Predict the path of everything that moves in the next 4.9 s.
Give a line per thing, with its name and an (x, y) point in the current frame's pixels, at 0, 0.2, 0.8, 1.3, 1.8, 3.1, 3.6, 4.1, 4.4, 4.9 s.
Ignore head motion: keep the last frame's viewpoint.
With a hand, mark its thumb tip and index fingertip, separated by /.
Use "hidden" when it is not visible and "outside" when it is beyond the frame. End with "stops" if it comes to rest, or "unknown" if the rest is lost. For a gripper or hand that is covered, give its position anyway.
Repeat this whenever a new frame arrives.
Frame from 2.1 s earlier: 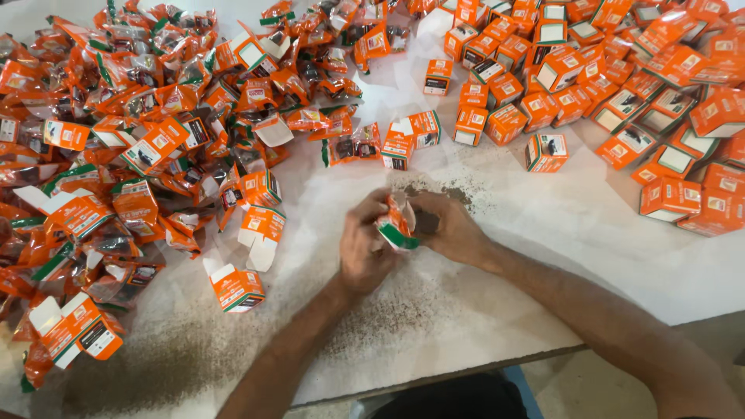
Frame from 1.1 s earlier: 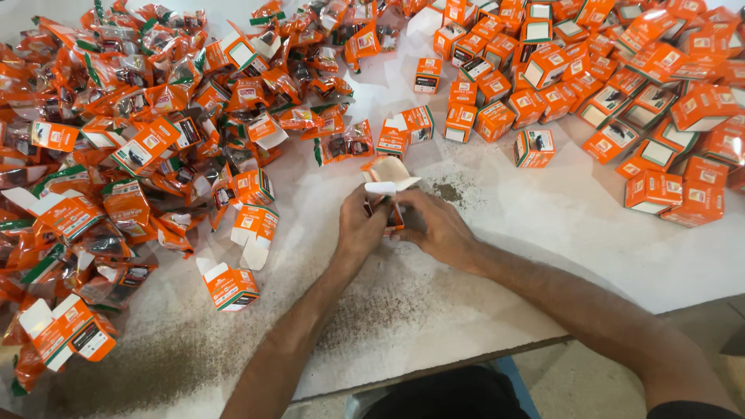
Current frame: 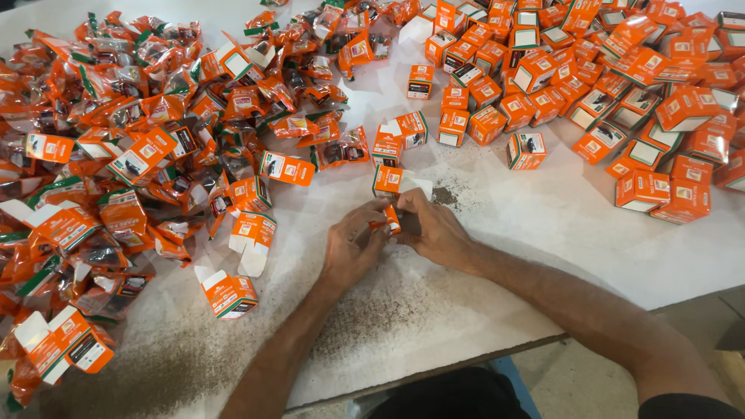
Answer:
small orange carton: (389, 220) (386, 218) (388, 221) (480, 114) (487, 120) stops
small orange carton: (388, 179) (388, 179) (388, 179) (388, 179) (417, 196) (391, 210) stops
orange and green plastic packet: (340, 150) (340, 150) (340, 150) (340, 150) (340, 150) (389, 209) (383, 206) hidden hidden hidden
left hand: (385, 229)/(387, 219) (388, 237)/(391, 230) (380, 244)/(387, 227) (385, 206)/(387, 169) (388, 212)/(387, 180) (386, 221)/(384, 203) (379, 208)/(376, 202) (366, 207)/(374, 206) (383, 205)/(382, 201) (387, 225)/(383, 206)
right hand: (394, 240)/(404, 204) (392, 238)/(403, 204) (391, 243)/(392, 200) (455, 169)/(497, 135) (414, 205)/(421, 179) (390, 234)/(391, 195) (393, 231)/(398, 188) (398, 237)/(383, 207) (394, 233)/(390, 207) (393, 230)/(403, 193)

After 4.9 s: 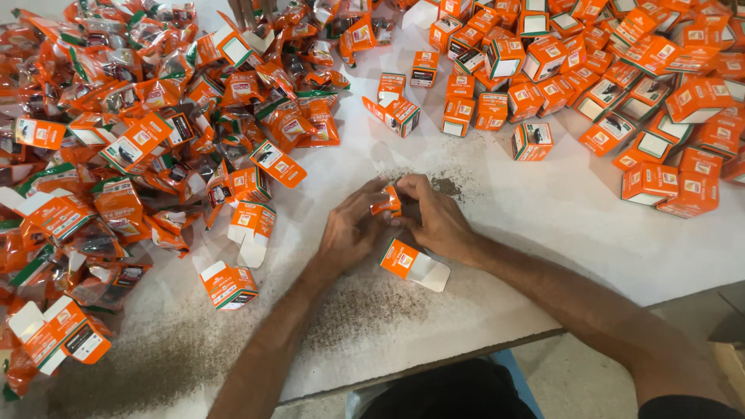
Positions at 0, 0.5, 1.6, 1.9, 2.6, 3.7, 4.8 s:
small orange carton: (387, 201) (387, 205) (496, 136) stops
small orange carton: (403, 260) (403, 260) (408, 173) (394, 190) (399, 206) (385, 200) (391, 202)
orange and green plastic packet: (320, 120) (320, 120) (320, 120) (316, 111) (390, 210) (384, 199) hidden
left hand: (388, 216)/(384, 196) (379, 232)/(389, 220) (321, 178)/(302, 149) (340, 116)/(311, 92) (395, 217)/(377, 220) (386, 189)/(386, 179) (388, 214)/(385, 201)
right hand: (394, 222)/(404, 184) (393, 222)/(395, 192) (408, 197)/(417, 160) (398, 214)/(400, 175) (404, 216)/(397, 183) (403, 217)/(396, 180) (399, 217)/(400, 186)

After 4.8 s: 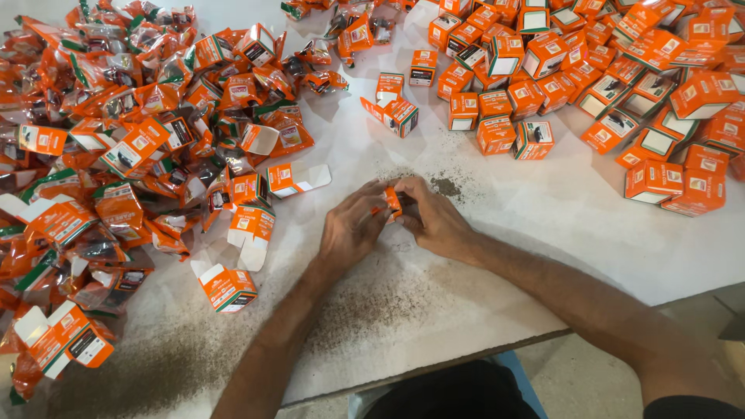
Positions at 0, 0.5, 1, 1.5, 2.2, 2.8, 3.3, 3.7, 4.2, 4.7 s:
small orange carton: (391, 203) (416, 155) (467, 131) stops
small orange carton: (286, 179) (360, 174) (411, 171) (390, 199) (384, 201) (377, 202) (379, 203) (377, 206) (386, 215) (389, 213)
orange and green plastic packet: (286, 128) (286, 128) (286, 128) (339, 184) (383, 206) (376, 200) hidden hidden hidden hidden
left hand: (389, 215)/(385, 202) (321, 196)/(320, 162) (377, 184)/(370, 137) (339, 188)/(342, 173) (379, 220)/(385, 208) (383, 196)/(381, 192) (372, 194)/(371, 198) (373, 195)/(369, 203) (389, 230)/(386, 206) (382, 234)/(385, 220)
right hand: (400, 217)/(400, 186) (424, 179)/(417, 153) (404, 192)/(411, 169) (390, 224)/(388, 184) (386, 235)/(384, 197) (391, 227)/(393, 181) (391, 227)/(387, 200) (395, 236)/(391, 189) (397, 228)/(401, 202) (393, 231)/(397, 197)

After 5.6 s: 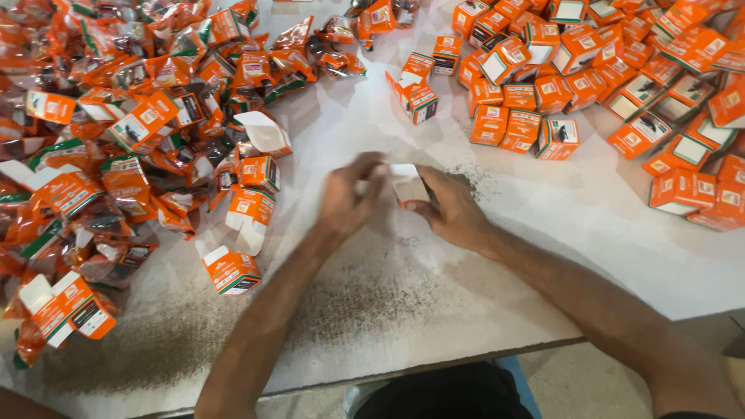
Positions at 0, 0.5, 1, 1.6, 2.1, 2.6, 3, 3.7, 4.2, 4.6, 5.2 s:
small orange carton: (409, 187) (405, 187) (405, 199) (397, 197) (397, 194) (394, 201) (400, 202) (399, 205) (456, 131) (521, 88) (521, 88)
small orange carton: hidden hidden hidden hidden hidden hidden (457, 150) (457, 150) (457, 150) (419, 162) (393, 206)
orange and green plastic packet: hidden (251, 173) (392, 199) (399, 199) (400, 195) hidden hidden hidden hidden hidden hidden
orange and green plastic packet: hidden hidden hidden hidden hidden hidden hidden hidden hidden (246, 141) (274, 142)
left hand: (378, 174)/(380, 161) (254, 187)/(266, 150) (375, 216)/(382, 206) (388, 191)/(391, 179) (387, 184)/(381, 167) (381, 192)/(386, 197) (391, 203)/(395, 184) (392, 227)/(395, 215) (385, 219)/(380, 205) (244, 153)/(248, 120) (272, 160)/(265, 146)
right hand: (410, 206)/(409, 168) (401, 206)/(402, 166) (398, 227)/(395, 190) (398, 231)/(396, 181) (399, 228)/(404, 171) (402, 227)/(397, 198) (400, 222)/(411, 195) (400, 223)/(407, 185) (451, 161)/(483, 114) (427, 185)/(435, 142) (403, 235)/(401, 194)

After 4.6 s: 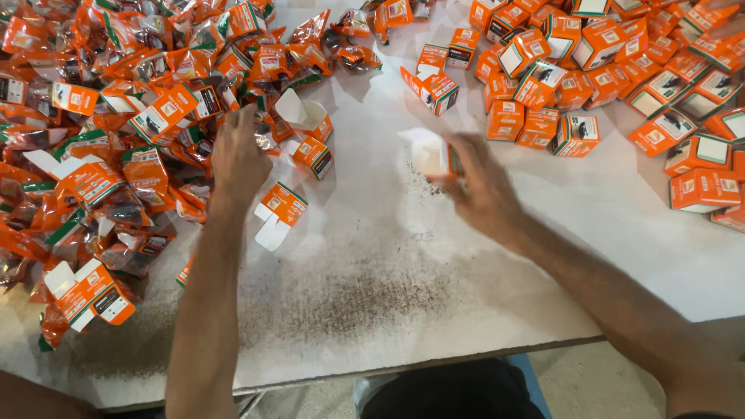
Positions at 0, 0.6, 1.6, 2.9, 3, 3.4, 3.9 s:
small orange carton: (433, 158) (406, 202) (400, 195) (402, 200) (402, 200) (404, 201) (518, 81)
orange and green plastic packet: (261, 135) (289, 136) (401, 196) hidden hidden hidden hidden
left hand: (258, 147)/(263, 114) (286, 154)/(280, 140) (402, 193)/(396, 180) (399, 217)/(401, 200) (399, 215)/(402, 200) (395, 223)/(399, 215) (418, 172)/(416, 138)
right hand: (440, 181)/(450, 138) (415, 231)/(414, 190) (413, 226)/(413, 175) (414, 220)/(419, 180) (414, 219)/(419, 178) (414, 221)/(415, 179) (469, 153)/(520, 110)

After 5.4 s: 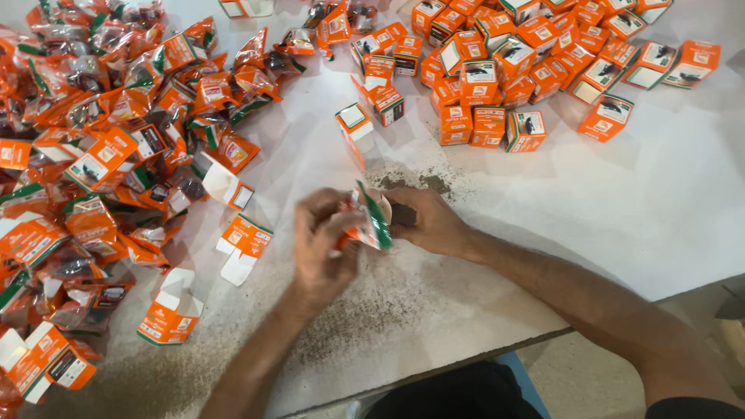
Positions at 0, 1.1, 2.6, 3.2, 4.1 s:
small orange carton: (384, 213) (371, 212) (446, 105) (485, 108) (485, 108)
small orange carton: (355, 128) (355, 128) (355, 128) (404, 181) (393, 194)
left hand: (359, 228)/(356, 213) (365, 210)/(370, 193) (376, 184)/(349, 154) (338, 73)/(332, 41) (371, 83)/(351, 58)
right hand: (380, 236)/(370, 199) (382, 232)/(373, 199) (427, 154)/(448, 113) (407, 205)/(406, 169) (398, 218)/(399, 182)

